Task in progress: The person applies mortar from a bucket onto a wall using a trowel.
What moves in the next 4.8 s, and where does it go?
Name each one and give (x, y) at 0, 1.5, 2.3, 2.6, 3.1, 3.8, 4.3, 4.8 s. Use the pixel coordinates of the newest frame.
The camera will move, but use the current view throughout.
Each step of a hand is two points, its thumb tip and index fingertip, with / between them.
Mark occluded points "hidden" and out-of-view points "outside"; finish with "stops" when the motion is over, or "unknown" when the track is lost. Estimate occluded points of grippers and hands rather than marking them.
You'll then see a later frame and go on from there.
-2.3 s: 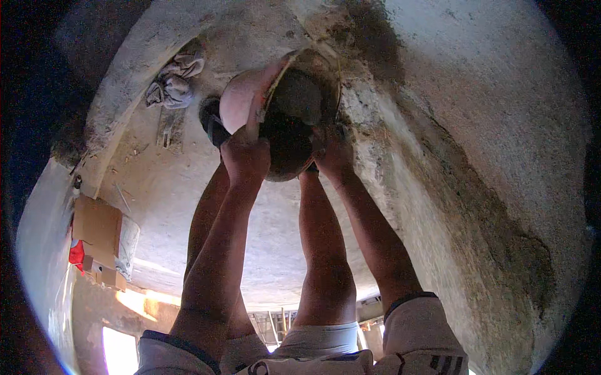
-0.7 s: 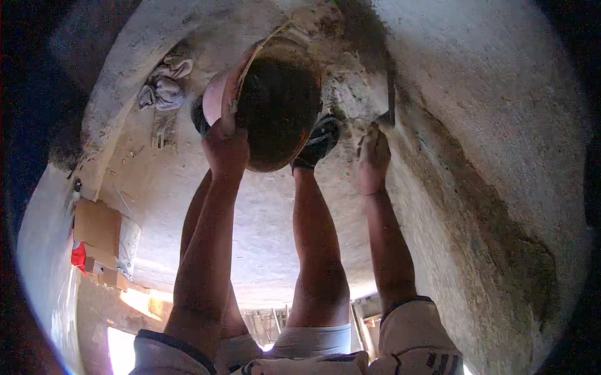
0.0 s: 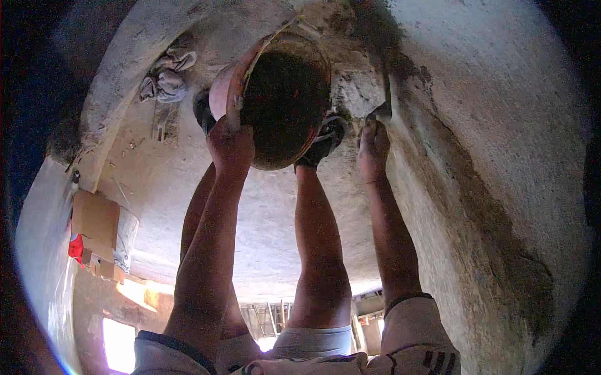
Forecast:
pointed metal trowel: (385, 97) (396, 112) (411, 126) (393, 109) (398, 122) (409, 131) (431, 143) (418, 136)
right hand: (363, 129)/(366, 126) (374, 140)/(380, 139) (381, 153)/(382, 149) (376, 145)/(380, 142) (377, 149)/(377, 149) (381, 159)/(382, 161) (390, 167)/(387, 165) (378, 164)/(377, 159)

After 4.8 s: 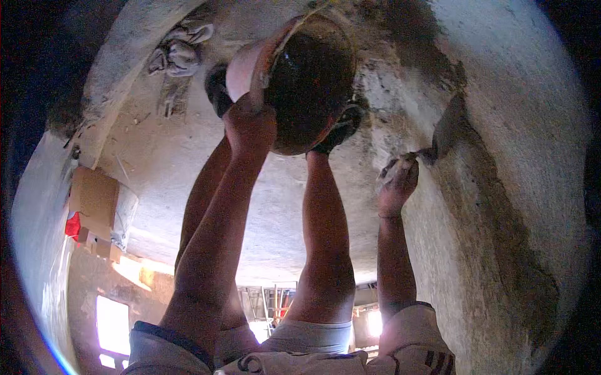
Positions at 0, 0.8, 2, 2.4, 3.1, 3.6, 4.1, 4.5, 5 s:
pointed metal trowel: (443, 135) (325, 78) (411, 119) (445, 127) (420, 104) (441, 129) (446, 121) (429, 112) (427, 117)
left hand: (265, 107)/(261, 101) (266, 103)/(261, 98) (256, 98)/(253, 96) (260, 93)/(250, 89) (246, 98)/(240, 96) (248, 98)/(243, 95) (244, 98)/(239, 98) (244, 99)/(238, 99) (252, 95)/(244, 94)
right hand: (400, 159)/(399, 154) (336, 100)/(342, 95) (398, 150)/(397, 144) (407, 166)/(416, 157) (400, 133)/(401, 129) (404, 158)/(405, 155) (407, 157)/(416, 147) (397, 139)/(396, 143) (398, 150)/(400, 151)

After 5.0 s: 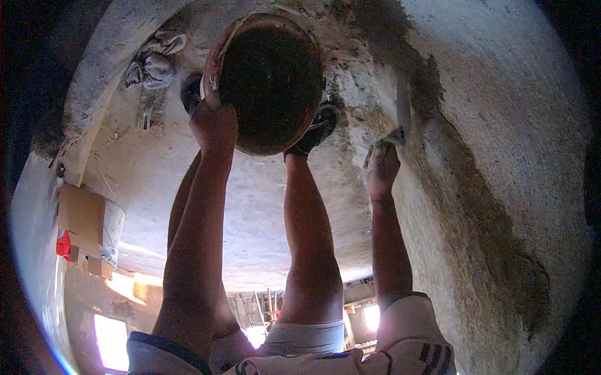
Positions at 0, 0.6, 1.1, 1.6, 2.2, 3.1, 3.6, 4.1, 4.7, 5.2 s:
pink mortar bucket: (262, 84) (262, 85) (261, 84) (260, 83) (260, 84) (263, 84) (262, 84) (266, 86) (259, 151) (261, 148)
pointed metal trowel: (402, 112) (367, 99) (348, 84) (359, 83) (355, 95) (425, 129) (410, 106) (413, 123) (275, 153) (262, 136)
left hand: (226, 104)/(218, 103) (226, 107)/(219, 107) (222, 105)/(216, 103) (221, 105)/(216, 105) (223, 106)/(216, 107) (222, 107)/(218, 107) (223, 107)/(218, 107) (237, 114)/(231, 115) (238, 184)/(234, 178) (230, 186)/(227, 182)
right hand: (375, 147)/(377, 147) (360, 134)/(362, 128) (340, 114)/(341, 106) (341, 112)/(347, 108) (339, 130)/(345, 118) (382, 155)/(379, 150) (377, 146)/(379, 144) (368, 156)/(375, 147) (305, 169)/(312, 163) (302, 152)/(312, 143)

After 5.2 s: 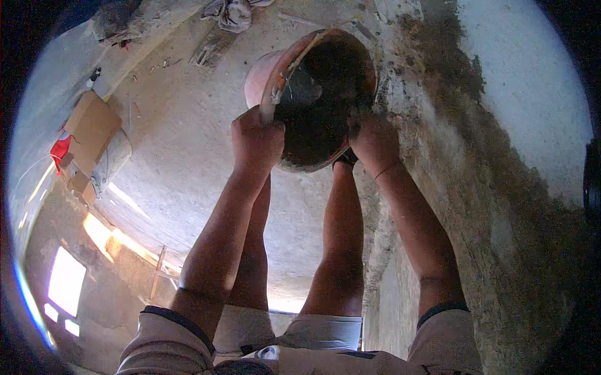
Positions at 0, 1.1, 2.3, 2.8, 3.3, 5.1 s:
pink mortar bucket: (315, 98) (362, 83) (309, 100) (309, 98) (311, 95) (312, 94)
pointed metal trowel: (315, 96) (393, 108) (454, 102) (469, 122) (437, 84) (463, 97)
left hand: (270, 123)/(267, 121) (325, 96)/(321, 90) (277, 122)/(275, 117) (279, 112)/(276, 109) (282, 108)/(277, 105) (285, 103)/(281, 101)
right hand: (348, 123)/(358, 120) (390, 148)/(404, 139) (417, 126)/(418, 124) (426, 143)/(428, 139) (405, 107)/(414, 107) (428, 129)/(432, 125)

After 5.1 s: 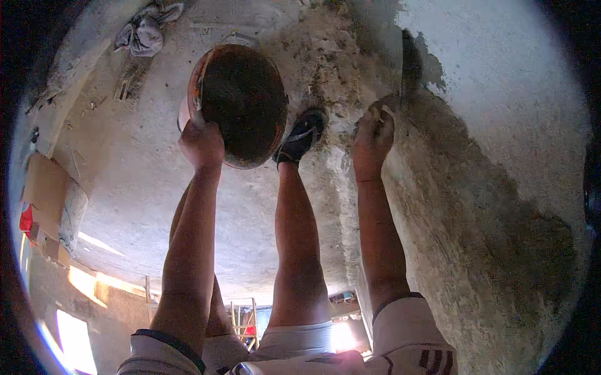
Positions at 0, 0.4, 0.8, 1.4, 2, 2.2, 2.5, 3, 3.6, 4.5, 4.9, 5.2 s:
pink mortar bucket: (236, 105) (232, 105) (234, 105) (224, 108) (70, 326) hidden hidden hidden hidden hidden hidden hidden
pointed metal trowel: (407, 75) (413, 82) (411, 72) (450, 136) outside hidden hidden hidden hidden hidden hidden hidden
left hand: (209, 124)/(205, 122) (206, 125)/(204, 125) (209, 125)/(204, 124) (199, 132)/(194, 129) (81, 346)/(73, 336) unknown
right hand: (369, 118)/(373, 111) (375, 129)/(377, 123) (363, 116)/(370, 111) (401, 187)/(392, 178) outside unknown

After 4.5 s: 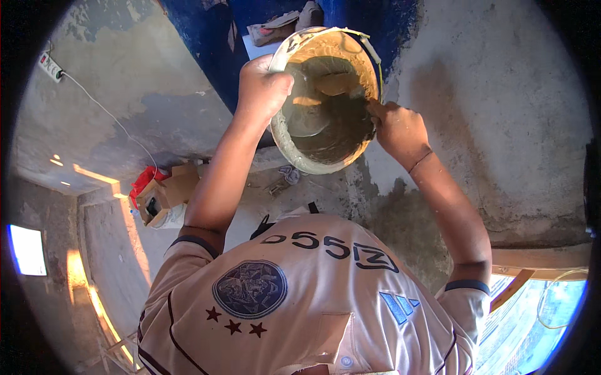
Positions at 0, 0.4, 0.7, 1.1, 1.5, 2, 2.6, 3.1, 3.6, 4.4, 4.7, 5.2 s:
pink mortar bucket: (325, 101) (322, 99) (323, 103) (326, 105) (324, 111) (320, 113) (314, 122) (318, 127) (341, 132) (362, 129) (369, 132) (372, 134)
pointed metal trowel: (336, 86) (330, 85) (323, 81) (328, 95) (326, 87) (327, 106) (331, 119) (326, 130) (340, 126) (350, 115) (355, 114) (368, 120)
left hand: (287, 84)/(293, 72) (284, 83)/(290, 72) (288, 84)/(294, 73) (291, 89)/(295, 78) (290, 94)/(295, 83) (286, 100)/(292, 89) (287, 107)/(292, 100) (294, 109)/(303, 99) (316, 115)/(321, 109) (335, 112)/(339, 105) (340, 115)/(344, 108) (345, 114)/(348, 105)
right hand: (380, 119)/(373, 105) (369, 114)/(365, 101) (364, 108)/(359, 97) (367, 124)/(362, 114) (362, 119)/(357, 107) (361, 137)/(358, 124) (349, 154)/(350, 147) (337, 164)/(341, 159) (355, 157)/(359, 152) (373, 149)/(374, 143) (377, 150)/(380, 141) (389, 164)/(399, 154)

